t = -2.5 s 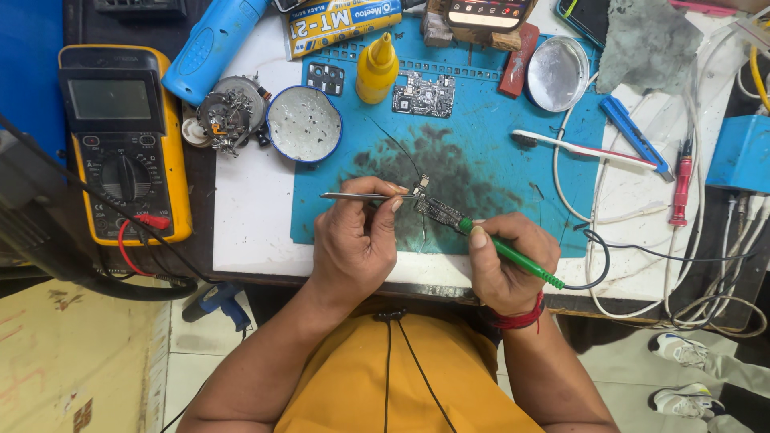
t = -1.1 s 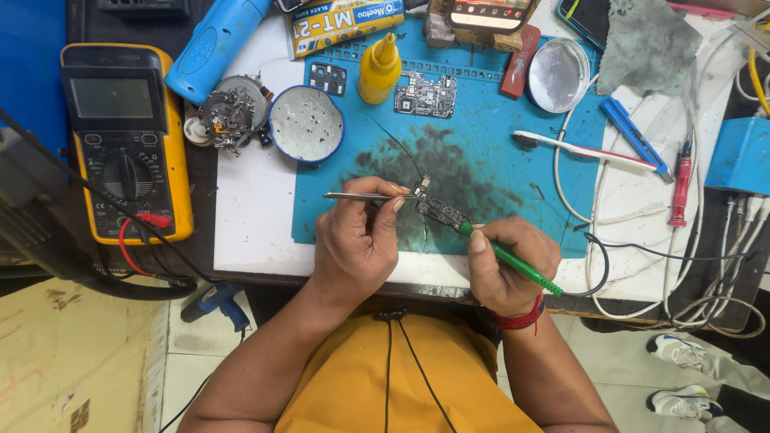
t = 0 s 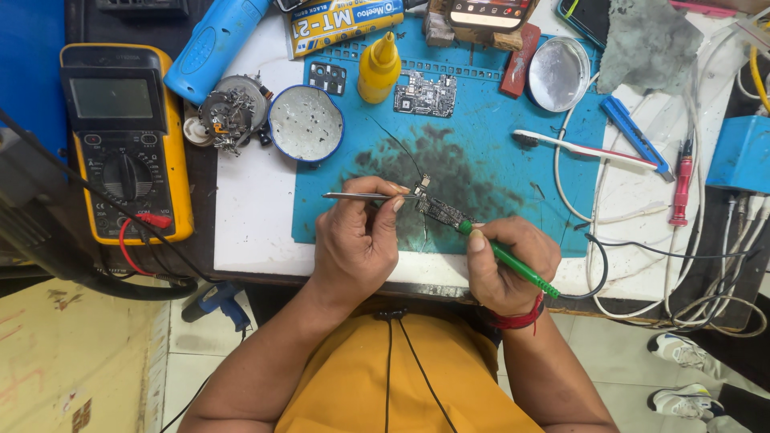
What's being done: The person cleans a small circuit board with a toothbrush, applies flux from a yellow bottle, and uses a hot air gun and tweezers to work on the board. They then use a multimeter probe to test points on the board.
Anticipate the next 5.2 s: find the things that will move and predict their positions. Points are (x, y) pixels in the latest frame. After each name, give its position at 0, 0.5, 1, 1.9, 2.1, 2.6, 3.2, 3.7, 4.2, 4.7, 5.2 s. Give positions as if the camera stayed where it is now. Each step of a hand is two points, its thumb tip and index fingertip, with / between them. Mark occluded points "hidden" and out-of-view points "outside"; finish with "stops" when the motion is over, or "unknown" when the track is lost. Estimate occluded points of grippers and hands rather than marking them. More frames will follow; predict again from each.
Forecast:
green soldering iron: (494, 249) (494, 250) (494, 249) (493, 245) (494, 251) (494, 250) (485, 222) (478, 214) (468, 200) (509, 211) (509, 236)
metal tweezers: (368, 196) (368, 196) (368, 195) (368, 191) (370, 196) (370, 194) (363, 191) (344, 195) (323, 189) (363, 196) (364, 194)
narrow dark circuit board with wires: (439, 209) (439, 209) (439, 209) (439, 209) (439, 209) (439, 209) (439, 209) (424, 204) (413, 200) (414, 181) (414, 181)
left hand: (399, 198)/(391, 189) (398, 198)/(391, 189) (398, 197)/(390, 188) (398, 195)/(391, 187) (399, 195)/(391, 186) (398, 195)/(390, 188) (393, 195)/(387, 184) (371, 197)/(358, 180) (349, 193)/(335, 179) (396, 200)/(387, 185) (398, 194)/(390, 186)
right hand: (478, 230)/(483, 233) (477, 231)/(484, 234) (477, 229)/(482, 232) (476, 228)/(481, 233) (475, 228)/(480, 232) (476, 229)/(482, 233) (451, 227)/(466, 198) (441, 231)/(471, 195) (450, 217)/(452, 193) (485, 222)/(509, 191) (490, 218)/(497, 212)

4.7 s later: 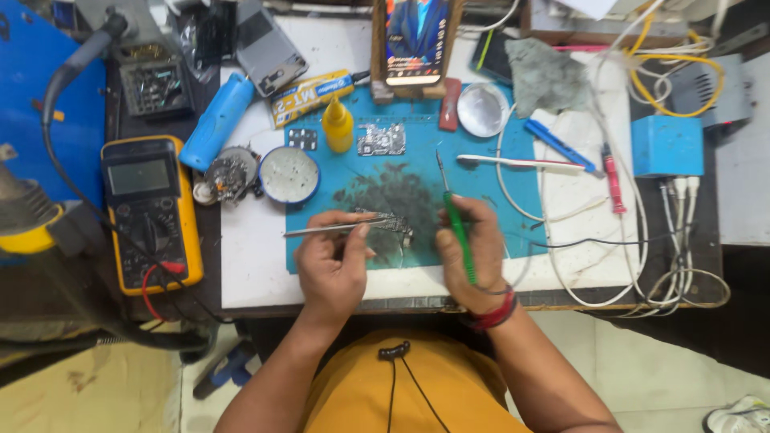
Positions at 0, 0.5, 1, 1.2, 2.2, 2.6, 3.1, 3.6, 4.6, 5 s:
green soldering iron: (455, 220) (458, 240) (454, 242) (452, 241) (484, 234) outside outside outside outside outside
metal tweezers: (337, 229) (338, 226) (343, 225) (344, 225) (346, 220) (345, 223) (355, 231) (351, 232) (657, 272) (486, 265)
left hand: (365, 229)/(355, 217) (365, 223)/(358, 217) (370, 222)/(361, 217) (370, 221)/(361, 216) (369, 221)/(364, 213) (374, 224)/(365, 211) (378, 230)/(371, 218) (378, 230)/(370, 218) (383, 236)/(391, 198) (402, 234)/(385, 198)
right hand: (438, 233)/(451, 205) (444, 231)/(450, 226) (439, 232)/(445, 234) (436, 232)/(442, 234) (468, 229)/(475, 220) outside outside (742, 129)/(765, 101) (625, 234)/(653, 201) (471, 251)/(463, 219)

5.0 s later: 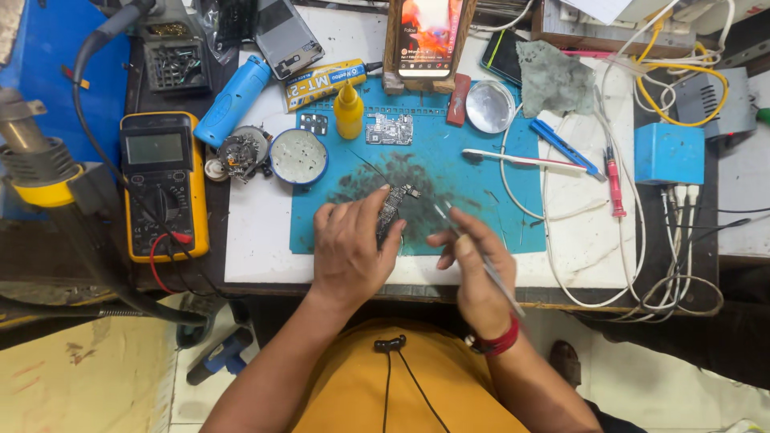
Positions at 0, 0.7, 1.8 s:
metal tweezers: (479, 255) (460, 240) (464, 204)
round blue tin of white paste: (297, 156) (297, 156) (317, 174)
left hand: (400, 224)/(384, 187) (336, 200)/(299, 171) (345, 193)/(296, 147)
right hand: (465, 241)/(458, 211) (438, 227)/(443, 206) (445, 202)/(460, 169)

